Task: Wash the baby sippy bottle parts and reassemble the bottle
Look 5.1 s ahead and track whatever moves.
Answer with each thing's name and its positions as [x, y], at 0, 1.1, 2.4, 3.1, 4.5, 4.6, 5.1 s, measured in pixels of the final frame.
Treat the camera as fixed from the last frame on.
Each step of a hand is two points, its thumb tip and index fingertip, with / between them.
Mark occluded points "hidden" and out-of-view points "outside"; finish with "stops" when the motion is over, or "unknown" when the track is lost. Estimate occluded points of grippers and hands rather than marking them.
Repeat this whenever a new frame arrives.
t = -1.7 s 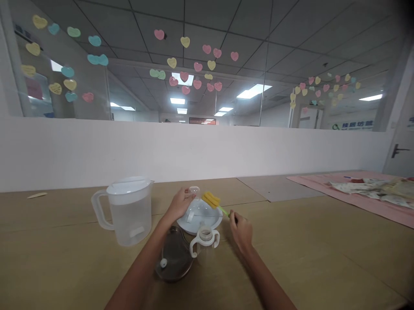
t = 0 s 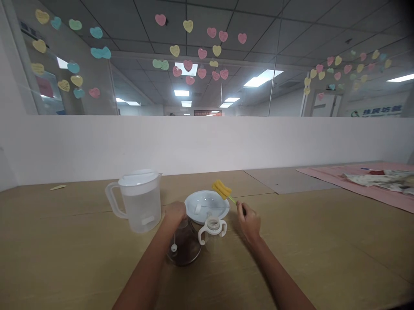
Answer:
yellow sponge brush with green handle: [228, 195] [216, 208] [221, 200] [222, 201] [219, 205] [221, 201] [225, 199]
white screw collar ring: [198, 208] hidden hidden [210, 188] [199, 195] [189, 196] [187, 235]
translucent silicone nipple: [209, 214] [200, 191] hidden [185, 234] [185, 234] [185, 234] hidden
right hand: [239, 203]/[238, 211] [230, 209]/[232, 216] [234, 206]/[234, 214] [235, 205]/[236, 215] [233, 208]/[233, 218] [235, 206]/[234, 216] [238, 205]/[236, 214]

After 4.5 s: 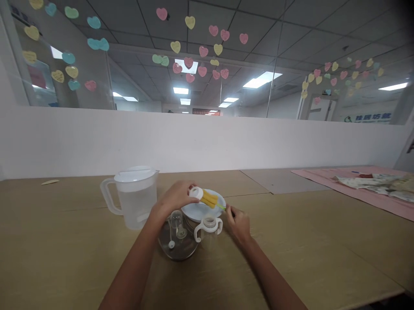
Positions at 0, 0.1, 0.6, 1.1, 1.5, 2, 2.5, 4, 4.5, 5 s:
yellow sponge brush with green handle: [216, 204] [218, 200] [221, 198] [233, 188] [222, 195] [216, 207] [216, 202] [234, 215] stops
clear sippy bottle with white handles: [209, 231] [209, 231] [209, 231] [214, 229] [197, 191] [208, 202] [206, 201] [220, 236] [213, 233] [213, 233]
white screw collar ring: [196, 194] [186, 194] [183, 234] stops
left hand: [200, 202]/[199, 192] [191, 205]/[185, 201] [195, 218]/[185, 214] [218, 234]/[221, 214] [203, 196]/[207, 179] [204, 203]/[215, 195] [203, 201]/[216, 196] [229, 235]/[233, 221] unknown
right hand: [229, 207]/[229, 217] [231, 205]/[230, 215] [234, 204]/[232, 213] [241, 202]/[236, 206] [232, 207]/[230, 210] [221, 210]/[220, 206] [221, 209]/[221, 209] [229, 211]/[225, 202] [228, 208]/[224, 208] [223, 208]/[223, 208]

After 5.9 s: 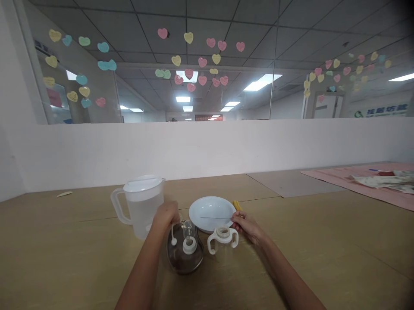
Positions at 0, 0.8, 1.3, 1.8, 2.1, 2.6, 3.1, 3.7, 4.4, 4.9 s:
straw with white weighted ball: [173, 232] [201, 194] [209, 194] [210, 196] [215, 201] [214, 201] [220, 205] [217, 203] stops
thin wire straw brush: [217, 218] [253, 202] [255, 200] [245, 198] [237, 200] [233, 200] [237, 202] [241, 204] [233, 206] [236, 206]
left hand: [177, 226]/[176, 224] [202, 194]/[205, 195] [207, 197]/[210, 196] [209, 199]/[213, 199] [216, 203]/[220, 203] [216, 202]/[219, 202] [221, 207]/[225, 207] [217, 205]/[221, 204] [220, 204]/[225, 205] [223, 205]/[228, 204]
right hand: [231, 220]/[234, 219] [255, 201]/[254, 203] [255, 200]/[255, 203] [251, 199]/[247, 201] [244, 200]/[240, 202] [241, 202]/[237, 204] unknown

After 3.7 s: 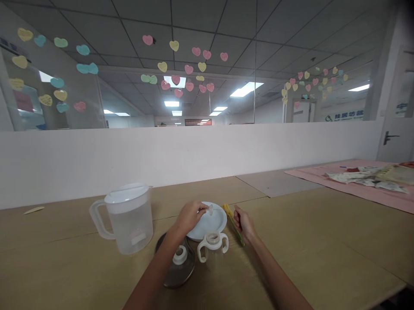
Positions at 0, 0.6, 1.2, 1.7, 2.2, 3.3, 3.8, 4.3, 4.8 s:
white screw collar ring: [180, 255] [180, 255] [180, 255] [180, 255] [180, 255] [180, 255] [180, 255] [181, 255] [217, 215]
straw with white weighted ball: [206, 209] [205, 208] [207, 207] [198, 203] [203, 237] [211, 214] [211, 252] stops
thin wire straw brush: [228, 209] [221, 212] [224, 211] [238, 208] [220, 212] hidden [212, 220] stops
left hand: [207, 211]/[211, 210] [210, 210]/[215, 211] [212, 210]/[217, 210] [200, 204]/[204, 203] [200, 227]/[206, 228] [219, 217]/[222, 218] [188, 239]/[188, 233] [179, 253]/[181, 246] [209, 215]/[210, 216]
right hand: [233, 205]/[236, 217] [223, 210]/[228, 223] [227, 208]/[232, 219] [243, 206]/[246, 217] [234, 211]/[237, 223] [228, 215]/[230, 226] [225, 216]/[230, 223] [228, 214]/[227, 221] [226, 228]/[230, 211]

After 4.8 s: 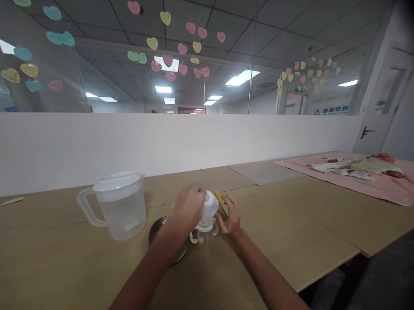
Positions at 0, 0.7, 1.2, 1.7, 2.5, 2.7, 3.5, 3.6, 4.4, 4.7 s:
white screw collar ring: [209, 201] [227, 211] [218, 212] [207, 218] [205, 222] stops
translucent silicone nipple: hidden [229, 214] [218, 206] [207, 211] [205, 214] hidden hidden hidden hidden [202, 213]
right hand: [217, 213]/[221, 197] [224, 211]/[227, 211] [213, 216]/[215, 203] [205, 222]/[204, 210] [200, 224]/[204, 203] stops

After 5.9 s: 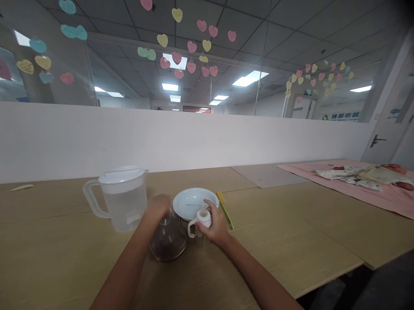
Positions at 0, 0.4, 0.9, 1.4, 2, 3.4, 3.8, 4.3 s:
clear dome bottle cap: [167, 219] [202, 205] [203, 211] [203, 211] [202, 209] [200, 196] [190, 205] [181, 204]
left hand: [169, 215]/[170, 209] [201, 206]/[203, 201] [204, 214]/[205, 211] [204, 214]/[205, 210] [203, 218]/[205, 206] [205, 196]/[203, 178] [191, 210]/[196, 201] [187, 209]/[188, 206]

